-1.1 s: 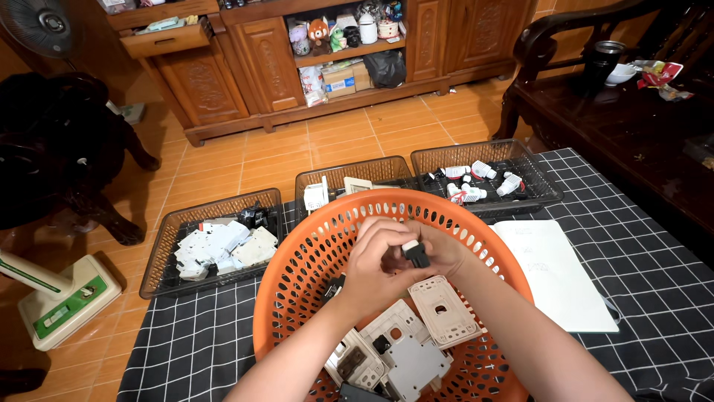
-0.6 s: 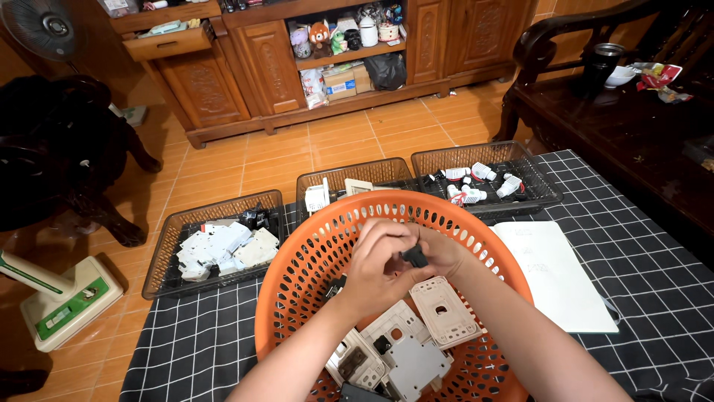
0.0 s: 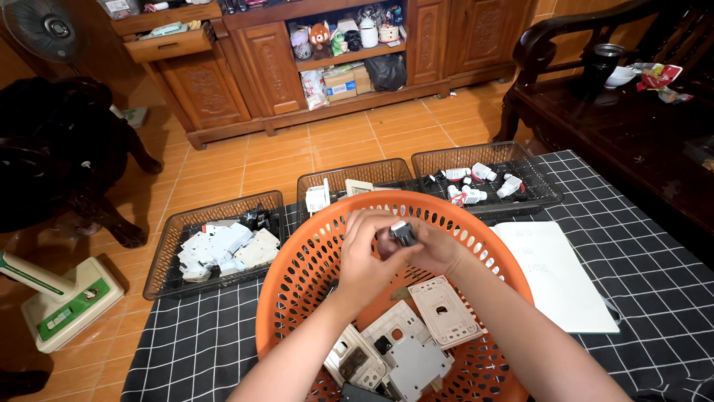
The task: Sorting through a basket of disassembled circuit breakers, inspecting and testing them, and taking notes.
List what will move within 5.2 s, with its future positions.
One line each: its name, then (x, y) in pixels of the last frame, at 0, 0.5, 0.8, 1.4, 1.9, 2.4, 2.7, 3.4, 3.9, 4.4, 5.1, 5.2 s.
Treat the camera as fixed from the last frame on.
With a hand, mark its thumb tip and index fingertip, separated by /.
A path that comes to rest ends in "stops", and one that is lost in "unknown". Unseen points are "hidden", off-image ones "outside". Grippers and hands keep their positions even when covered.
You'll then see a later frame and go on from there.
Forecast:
small black and white switch module: (403, 233) (408, 236) (403, 227) (400, 219) (403, 216) (403, 218) (403, 219) (399, 220) (396, 226) (395, 226) (396, 234) (395, 233)
left hand: (418, 242)/(397, 218) (420, 243)/(400, 225) (416, 239)/(395, 219) (406, 229)/(393, 206) (405, 229)/(395, 203) (407, 229)/(395, 205) (406, 231)/(395, 205) (405, 231)/(394, 207) (408, 235)/(397, 210) stops
right hand: (418, 226)/(382, 236) (416, 221)/(392, 236) (409, 209)/(393, 230) (413, 197)/(390, 222) (411, 198)/(390, 218) (416, 194)/(379, 222) (407, 200)/(381, 218) (401, 198)/(383, 227) (391, 215)/(380, 239) (390, 216)/(377, 240) stops

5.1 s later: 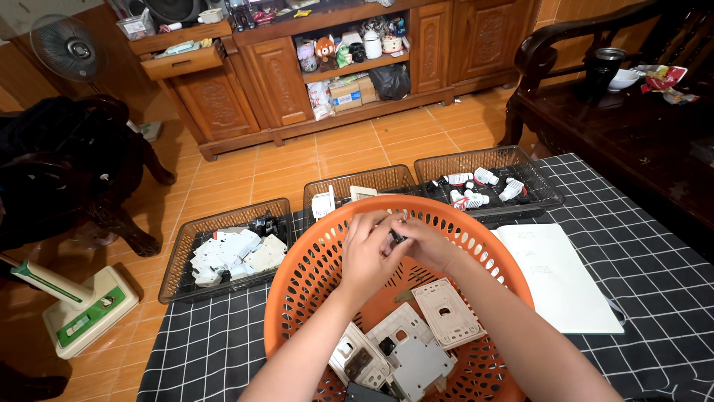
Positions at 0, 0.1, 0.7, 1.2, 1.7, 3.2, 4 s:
small black and white switch module: (397, 236) (396, 235) (401, 231) (426, 253) (429, 260) (408, 234) (404, 209)
left hand: (408, 235)/(399, 215) (407, 237)/(397, 215) (410, 240)/(400, 209) (428, 265)/(418, 232) (428, 272)/(423, 240) (416, 243)/(409, 213) (360, 206)/(361, 183)
right hand: (389, 220)/(380, 244) (387, 221)/(378, 244) (397, 214)/(381, 242) (442, 253)/(411, 261) (442, 265)/(414, 270) (413, 231)/(394, 225) (412, 205)/(391, 201)

